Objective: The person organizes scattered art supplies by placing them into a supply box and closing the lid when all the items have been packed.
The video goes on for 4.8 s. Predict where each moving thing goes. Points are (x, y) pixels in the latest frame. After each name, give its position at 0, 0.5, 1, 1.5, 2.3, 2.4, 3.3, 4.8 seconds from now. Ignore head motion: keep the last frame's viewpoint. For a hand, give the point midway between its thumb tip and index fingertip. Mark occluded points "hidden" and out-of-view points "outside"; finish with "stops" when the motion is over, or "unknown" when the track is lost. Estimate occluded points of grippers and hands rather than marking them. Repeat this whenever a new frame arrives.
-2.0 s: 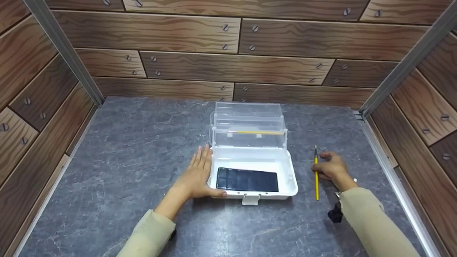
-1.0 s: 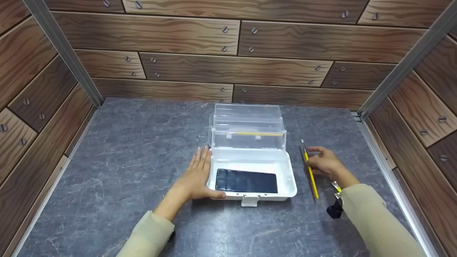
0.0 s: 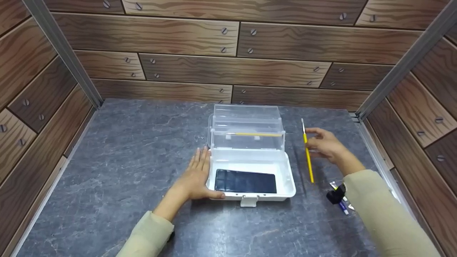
thick yellow paintbrush: (308, 151) (304, 138) (298, 130) (289, 121) (275, 109) (272, 108) (261, 106) (252, 125)
right hand: (309, 141) (306, 128) (299, 121) (290, 113) (275, 104) (273, 104) (260, 104) (246, 126)

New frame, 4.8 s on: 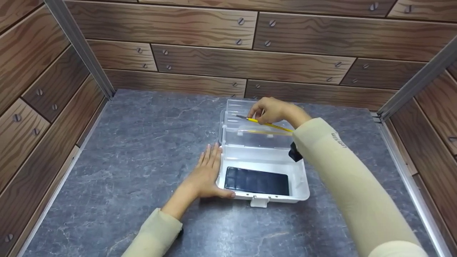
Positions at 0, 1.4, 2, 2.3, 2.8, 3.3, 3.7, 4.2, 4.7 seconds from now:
right hand: (260, 124) (328, 138) (361, 174) (371, 193) (388, 209) (383, 209) (381, 211) (382, 214) (377, 209)

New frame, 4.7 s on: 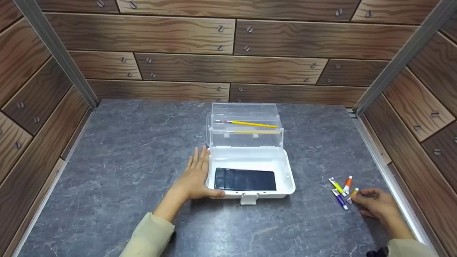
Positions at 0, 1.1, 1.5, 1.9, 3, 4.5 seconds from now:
ochre paint tube: (353, 196) (357, 198) (356, 193) (344, 179) (299, 155) (274, 149)
right hand: (358, 197) (357, 197) (354, 190) (343, 176) (302, 152) (285, 144)

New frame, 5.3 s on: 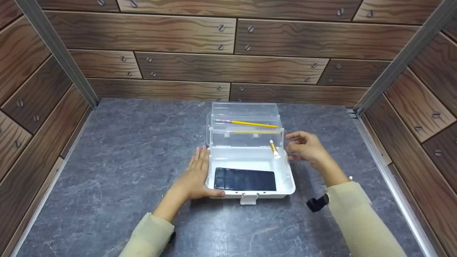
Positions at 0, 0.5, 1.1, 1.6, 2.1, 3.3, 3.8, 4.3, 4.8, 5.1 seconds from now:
lemon yellow paint tube: (337, 187) (337, 187) (337, 187) (337, 187) (337, 187) (338, 188) (338, 188) (339, 189) (334, 182) (328, 178)
right hand: (292, 146) (302, 150) (317, 154) (331, 165) (337, 175) (340, 182) (339, 185) (339, 182) (335, 176) (328, 171)

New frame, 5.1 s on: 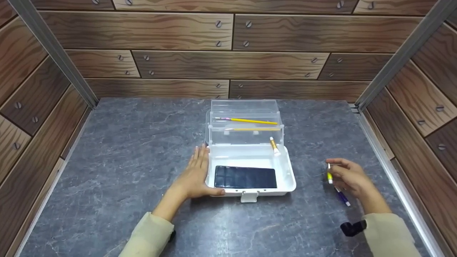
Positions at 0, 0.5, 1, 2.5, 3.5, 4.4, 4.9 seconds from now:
lemon yellow paint tube: (329, 174) (321, 168) (309, 159) (281, 143) (265, 147) stops
right hand: (329, 168) (321, 161) (311, 153) (284, 138) (277, 140) (303, 146) (336, 155)

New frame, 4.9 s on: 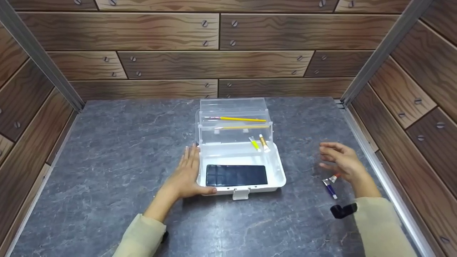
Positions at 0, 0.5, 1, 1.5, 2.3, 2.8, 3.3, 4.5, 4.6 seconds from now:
orange-red paint tube: (335, 177) (335, 177) (335, 177) (336, 175) (334, 172) (323, 160) (311, 150) (271, 139) (266, 139)
right hand: (324, 150) (342, 162) (343, 167) (338, 169) (334, 171) (325, 159) (313, 149) (275, 138) (271, 139)

